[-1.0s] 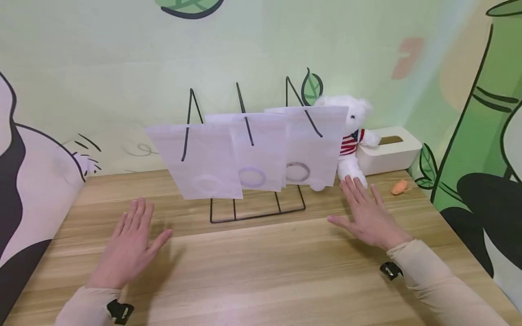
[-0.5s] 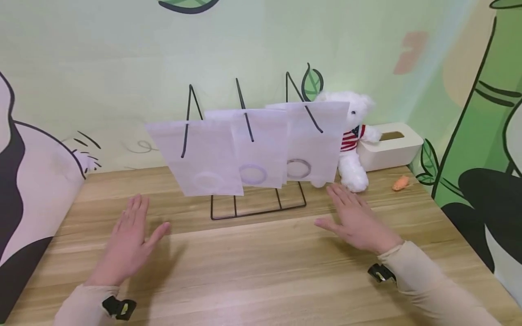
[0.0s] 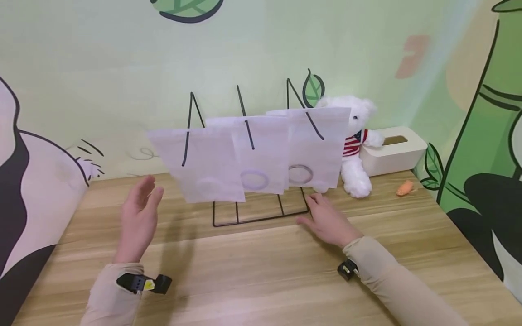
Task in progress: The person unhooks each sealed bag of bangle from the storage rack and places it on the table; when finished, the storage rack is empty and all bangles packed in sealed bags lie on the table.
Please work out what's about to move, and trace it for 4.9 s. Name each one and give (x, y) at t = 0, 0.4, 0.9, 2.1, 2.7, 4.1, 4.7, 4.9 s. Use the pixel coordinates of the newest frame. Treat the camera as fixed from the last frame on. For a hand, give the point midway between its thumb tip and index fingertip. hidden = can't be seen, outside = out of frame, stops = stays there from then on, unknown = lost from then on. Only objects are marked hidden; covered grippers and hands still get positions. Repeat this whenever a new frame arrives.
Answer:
sealed bag with white bangle: (201, 167) (201, 167) (201, 167) (196, 174) (200, 180) (195, 196) (193, 201) (192, 202)
left hand: (162, 180) (171, 175) (175, 174) (173, 176) (174, 178) (167, 182) (164, 185) (164, 186)

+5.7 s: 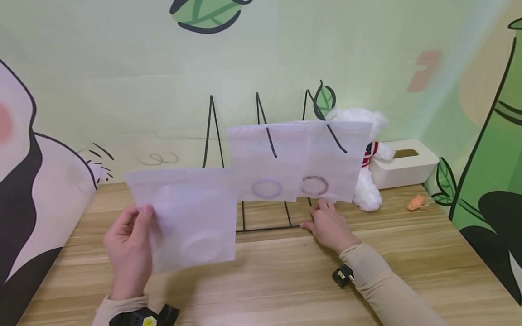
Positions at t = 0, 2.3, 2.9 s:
sealed bag with white bangle: (188, 220) hidden (94, 288)

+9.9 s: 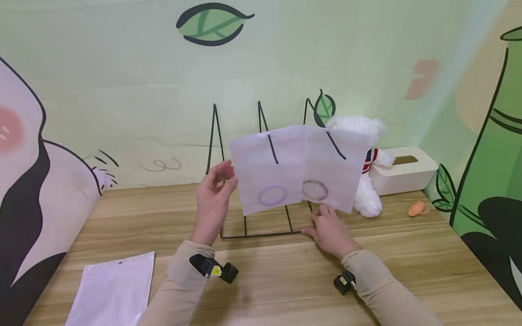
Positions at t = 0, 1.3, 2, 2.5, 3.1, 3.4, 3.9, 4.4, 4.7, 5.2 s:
sealed bag with purple bangle: (269, 170) (269, 170) (269, 172) (270, 176) (271, 181) (271, 183) (274, 187) (274, 190) (274, 191) (273, 194)
left hand: (234, 169) (237, 170) (243, 169) (244, 168) (245, 165) (246, 165) (245, 167) (244, 169) (243, 170) (242, 173)

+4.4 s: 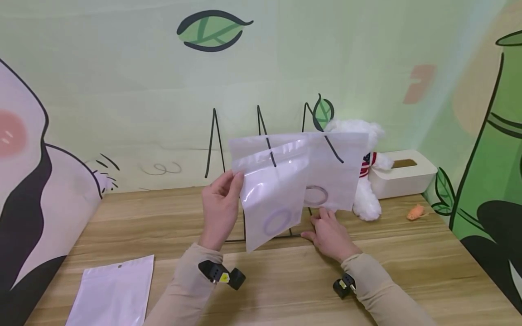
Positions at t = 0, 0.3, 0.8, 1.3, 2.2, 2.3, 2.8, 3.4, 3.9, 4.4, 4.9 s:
sealed bag with purple bangle: (273, 193) (273, 194) (273, 197) (274, 201) (276, 215) (276, 223) (261, 239) (230, 252) (215, 251) (200, 257) (194, 270)
left hand: (243, 172) (242, 173) (242, 177) (242, 178) (243, 189) (243, 193) (229, 208) (201, 218) (182, 219) (165, 219) (163, 224)

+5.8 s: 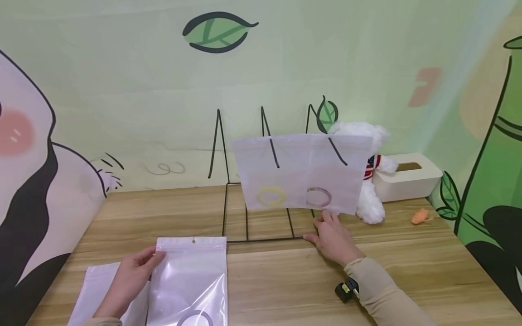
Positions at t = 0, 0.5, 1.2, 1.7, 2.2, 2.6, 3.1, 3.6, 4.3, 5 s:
left hand: (170, 243) (166, 250) (165, 256) (168, 261) (171, 263) (173, 263) (173, 263) (172, 260) (172, 242) (212, 198)

